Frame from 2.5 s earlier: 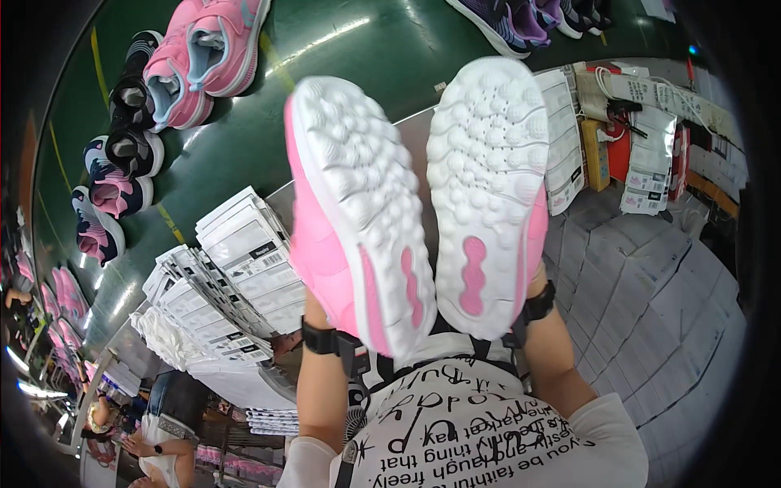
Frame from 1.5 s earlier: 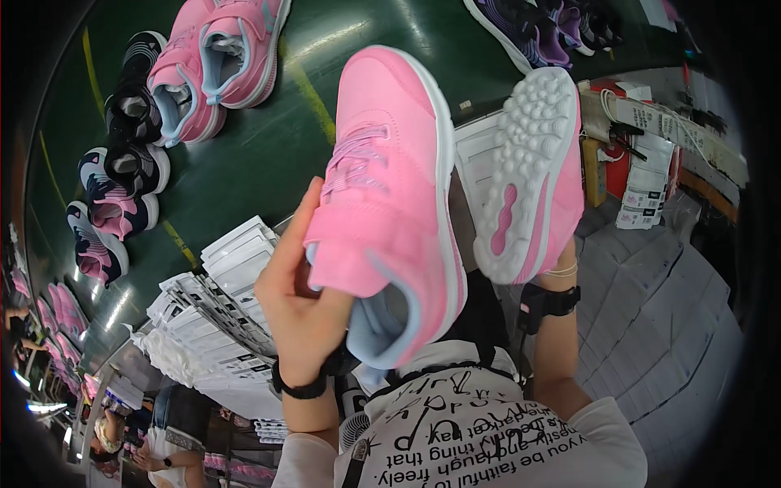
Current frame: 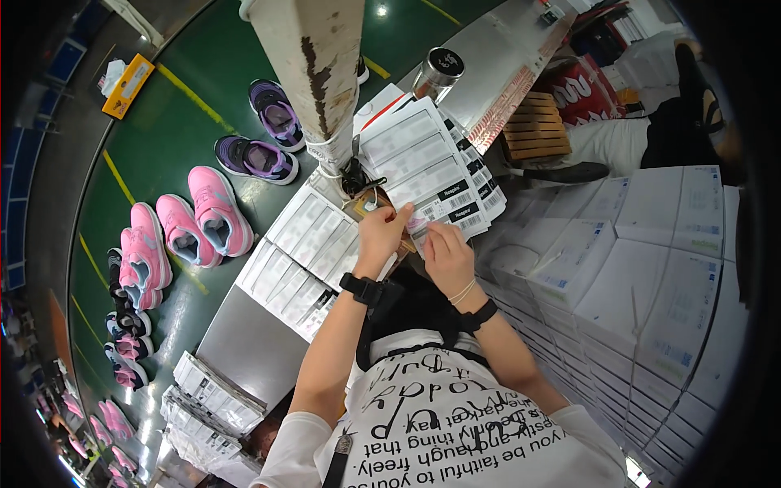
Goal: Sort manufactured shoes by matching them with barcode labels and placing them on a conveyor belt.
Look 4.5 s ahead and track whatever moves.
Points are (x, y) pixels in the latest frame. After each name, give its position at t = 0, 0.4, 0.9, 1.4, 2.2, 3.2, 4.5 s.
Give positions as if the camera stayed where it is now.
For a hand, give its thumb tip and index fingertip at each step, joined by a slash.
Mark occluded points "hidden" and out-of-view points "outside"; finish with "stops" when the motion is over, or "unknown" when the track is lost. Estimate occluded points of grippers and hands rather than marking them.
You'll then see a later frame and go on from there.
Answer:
pink sneaker: (133, 271) (133, 271) (133, 271) (133, 271) (133, 271) (182, 364) (200, 374)
pink sneaker: (150, 246) (150, 246) (150, 246) (150, 246) (150, 246) (203, 345) (212, 352)
barcode label: (442, 221) (442, 210) (444, 204) (569, 210) (223, 376) (214, 170) (214, 170)
left hand: (408, 204)/(398, 229) (409, 202)/(404, 222) (413, 198)/(405, 219) (418, 186)/(408, 211) (189, 410)/(228, 384) (233, 383)/(220, 382) (220, 395)/(202, 381)
right hand: (426, 243)/(431, 236) (425, 239)/(431, 225) (428, 237)/(430, 226) (590, 234)/(584, 221) (223, 349)/(235, 336) (216, 305)/(205, 267) (227, 382)/(210, 371)

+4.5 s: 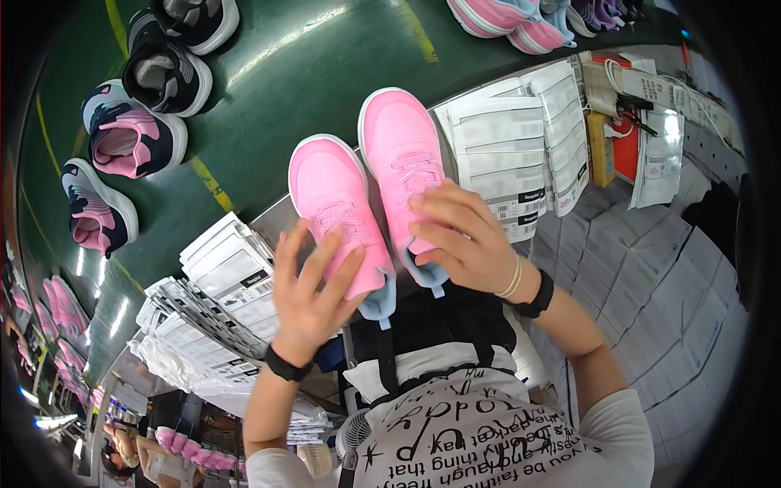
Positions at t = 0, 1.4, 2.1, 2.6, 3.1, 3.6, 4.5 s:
pink sneaker: (342, 226) (277, 126) (325, 2) stops
pink sneaker: (406, 183) (484, 116) outside stops
barcode label: hidden hidden (665, 159) (659, 154) (657, 162) (703, 207) outside
left hand: (357, 276)/(349, 243) (247, 139)/(218, 100) (616, 173)/(614, 158) (640, 148)/(631, 132) (644, 142)/(634, 141) (613, 206)/(607, 194) (531, 226)/(516, 215)
right hand: (422, 253)/(417, 222) (506, 171)/(491, 109) (638, 171)/(646, 170) (628, 166)/(635, 164) (638, 169)/(644, 170) (697, 227)/(692, 230) (619, 152)/(636, 136)

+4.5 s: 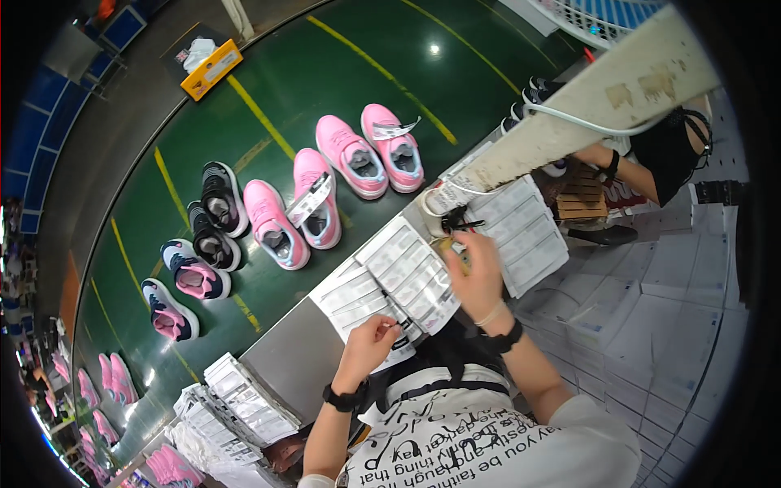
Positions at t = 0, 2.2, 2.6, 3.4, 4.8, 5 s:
left hand: (400, 328)/(394, 324) (480, 251)/(472, 254) (376, 354)/(366, 346) (264, 341)/(227, 321) (406, 431)/(413, 434) (395, 425)/(405, 427)
right hand: (448, 256)/(455, 236) (478, 286)/(480, 284) (419, 270)/(421, 262) (462, 337)/(466, 326) (354, 345)/(341, 338) (388, 338)/(376, 329)

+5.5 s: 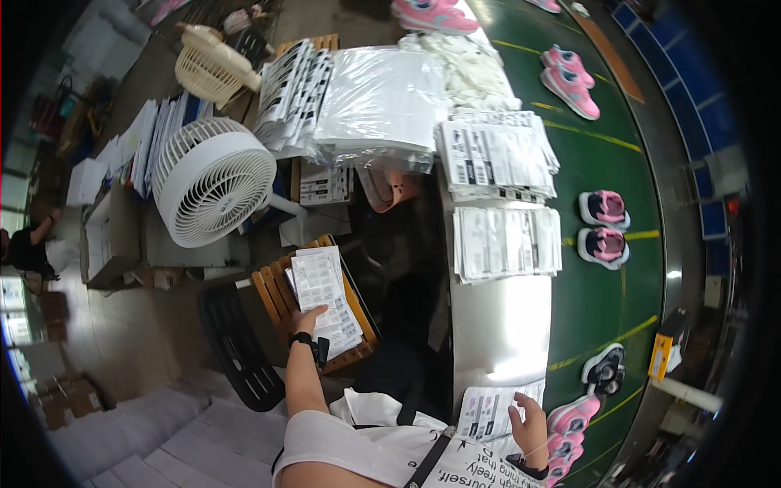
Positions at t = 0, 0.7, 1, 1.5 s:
bunch of printed white sheets: (325, 299) (322, 395) (303, 387) (189, 362)
left hand: (325, 307)/(315, 305) (328, 428)/(318, 395) (319, 414)/(302, 385) (194, 373)/(189, 362)
right hand: (510, 410)/(516, 396) (417, 428)/(407, 395) (316, 402)/(306, 380) (184, 361)/(186, 354)

